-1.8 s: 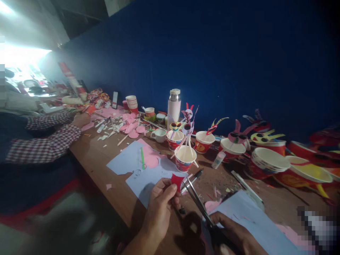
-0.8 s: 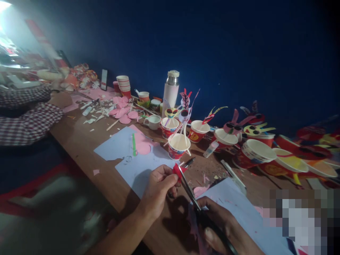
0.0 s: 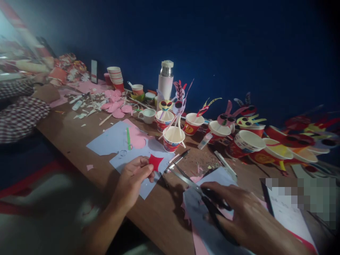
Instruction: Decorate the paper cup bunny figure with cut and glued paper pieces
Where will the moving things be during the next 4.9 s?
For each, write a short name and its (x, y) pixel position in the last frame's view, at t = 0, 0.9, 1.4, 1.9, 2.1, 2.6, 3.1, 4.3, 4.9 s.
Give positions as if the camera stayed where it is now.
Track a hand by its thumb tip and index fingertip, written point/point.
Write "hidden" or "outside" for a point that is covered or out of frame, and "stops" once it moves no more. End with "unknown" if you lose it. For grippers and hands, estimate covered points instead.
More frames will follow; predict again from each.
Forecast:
black-handled scissors: (201, 193) (202, 182) (200, 186) stops
small red paper piece: (155, 162) (186, 206) (200, 214) stops
small glue bottle: (205, 141) (205, 141) (205, 141) (205, 141) (205, 141) (205, 141) (205, 141) (172, 191) (180, 199)
light blue paper sheet with pink backing: (220, 209) (220, 209) (264, 240) (265, 243) (261, 241) (255, 237) (256, 241) outside outside
left hand: (154, 166)/(151, 168) (172, 206)/(185, 196) (185, 210)/(193, 214) (191, 222)/(197, 228) (192, 221)/(197, 225) (192, 222)/(196, 224) (200, 171)/(207, 163) (174, 197)/(181, 188) (185, 210)/(191, 201)
right hand: (209, 209)/(200, 191) (208, 197)/(208, 190) (239, 181)/(245, 184) (238, 197)/(233, 205) (231, 200)/(229, 202) (224, 192)/(221, 178) (225, 179)/(220, 173) (212, 184)/(210, 178) (208, 192)/(210, 192)

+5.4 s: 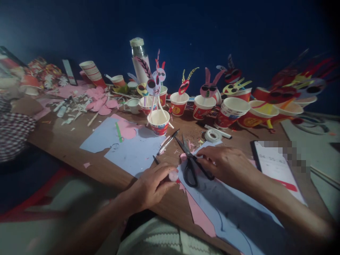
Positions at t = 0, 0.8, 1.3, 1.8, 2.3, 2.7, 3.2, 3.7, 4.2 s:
small glue bottle: (173, 176) (173, 175) (173, 175) (172, 176) (164, 171) stops
light blue paper sheet with pink backing: (231, 203) (230, 197) (234, 195) (235, 193) (235, 194) (232, 193) (226, 192) (231, 193) (231, 193)
left hand: (173, 182)/(178, 178) (174, 181)/(179, 177) (173, 181)/(177, 177) (172, 181)/(177, 177) (164, 176)/(169, 173) (163, 175)/(167, 172) (162, 176)/(167, 170) stops
right hand: (200, 158)/(198, 157) (192, 169)/(185, 164) (186, 178)/(180, 175) (184, 187)/(179, 184) (177, 191)/(169, 179) (184, 184)/(177, 181) (186, 178)/(181, 179) (207, 144)/(200, 144) (174, 143)/(168, 141)

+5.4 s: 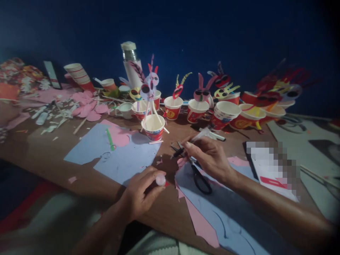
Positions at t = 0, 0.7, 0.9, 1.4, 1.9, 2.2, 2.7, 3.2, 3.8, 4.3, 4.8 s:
clear pen with black grip: (191, 142) (180, 158) (178, 158) (184, 167) (190, 185) (192, 193) (184, 212) (194, 197) (181, 162) (150, 151) (143, 155)
right hand: (186, 145)/(182, 146) (175, 164)/(172, 165) (172, 165)/(172, 168) (178, 172)/(176, 177) (181, 188)/(176, 188) (180, 195)/(175, 194) (176, 203)/(166, 205) (182, 195)/(177, 196) (174, 169)/(173, 178) (151, 161)/(157, 166) (146, 167)/(154, 167)

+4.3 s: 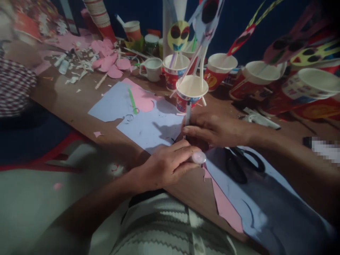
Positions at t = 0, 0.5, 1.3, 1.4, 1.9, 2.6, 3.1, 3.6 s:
small glue bottle: (198, 157) (196, 155) (181, 141) (173, 131) (175, 139) (192, 151) (196, 153) (196, 153)
clear pen with black grip: (188, 119) (174, 122) (240, 109) (261, 118) (256, 148) (248, 149) (250, 147) (252, 149)
left hand: (198, 164)/(201, 158) (195, 161)/(198, 157) (182, 148)/(188, 136) (173, 139)/(177, 128) (176, 145)/(182, 133) (193, 158)/(198, 153) (197, 160)/(204, 158) (197, 160)/(201, 157)
right hand: (184, 131)/(190, 139) (176, 137)/(185, 139) (226, 119)/(218, 129) (245, 124)/(237, 133) (235, 151)/(231, 157) (233, 151)/(226, 150) (236, 149)/(228, 153) (236, 151)/(230, 154)

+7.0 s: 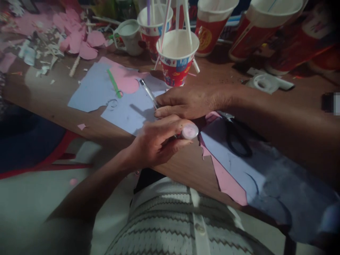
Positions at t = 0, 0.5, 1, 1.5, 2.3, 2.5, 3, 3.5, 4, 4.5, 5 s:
small glue bottle: (189, 131) (188, 131) (189, 130) (189, 130) (188, 129) (183, 128) (160, 102) (191, 81) (195, 79) (202, 65) (236, 52)
clear pen with black grip: (151, 96) (157, 90) (175, 86) (209, 89) (259, 82) (271, 71) (287, 61) (322, 30) (326, 20) outside outside
left hand: (189, 138)/(194, 135) (190, 139)/(192, 136) (189, 140)/(192, 133) (189, 139)/(193, 132) (189, 141)/(194, 132) (183, 134)/(189, 122) (160, 108)/(166, 92) (189, 92)/(200, 76) (196, 90)/(198, 82) (203, 77)/(201, 73) (236, 65)/(228, 60)
right hand: (153, 105)/(166, 111) (159, 111)/(173, 115) (172, 106)/(178, 112) (194, 114)/(193, 119) (241, 88)/(232, 97) (253, 73)/(244, 79) (263, 68)/(252, 80) (311, 24)/(287, 55) (306, 22)/(293, 35) outside outside

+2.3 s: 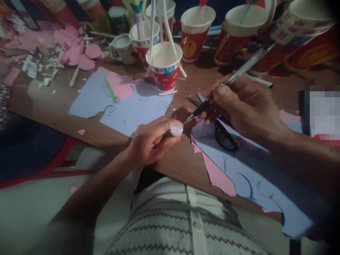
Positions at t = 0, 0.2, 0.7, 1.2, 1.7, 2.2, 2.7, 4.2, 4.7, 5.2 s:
small glue bottle: (176, 128) (170, 127) (148, 105) (173, 87) (178, 84) (182, 73) (215, 59) (228, 81) stops
clear pen with black grip: (226, 85) (234, 76) (245, 68) (268, 44) (268, 37) (294, 22) (300, 12) (187, 79) (188, 78) (182, 93)
black pen cap: hidden hidden (165, 123) (165, 123) (165, 123) (165, 123) (165, 123) (165, 123) (168, 124) (138, 95)
left hand: (178, 138)/(182, 130) (171, 133)/(176, 122) (150, 111)/(154, 96) (174, 96)/(182, 81) (182, 93)/(183, 86) (185, 82)/(184, 78) (217, 70)/(211, 65) (184, 67)/(188, 75) (161, 125)/(172, 124) (137, 93)/(136, 87)
right hand: (213, 91)/(209, 98) (221, 78)/(216, 83) (229, 74)/(222, 84) (259, 39)/(247, 63) (253, 39)/(249, 47) (282, 17)/(266, 13) (288, 22)/(274, 13) (206, 93)/(195, 101) (206, 91)/(196, 97) (199, 104)/(190, 108)

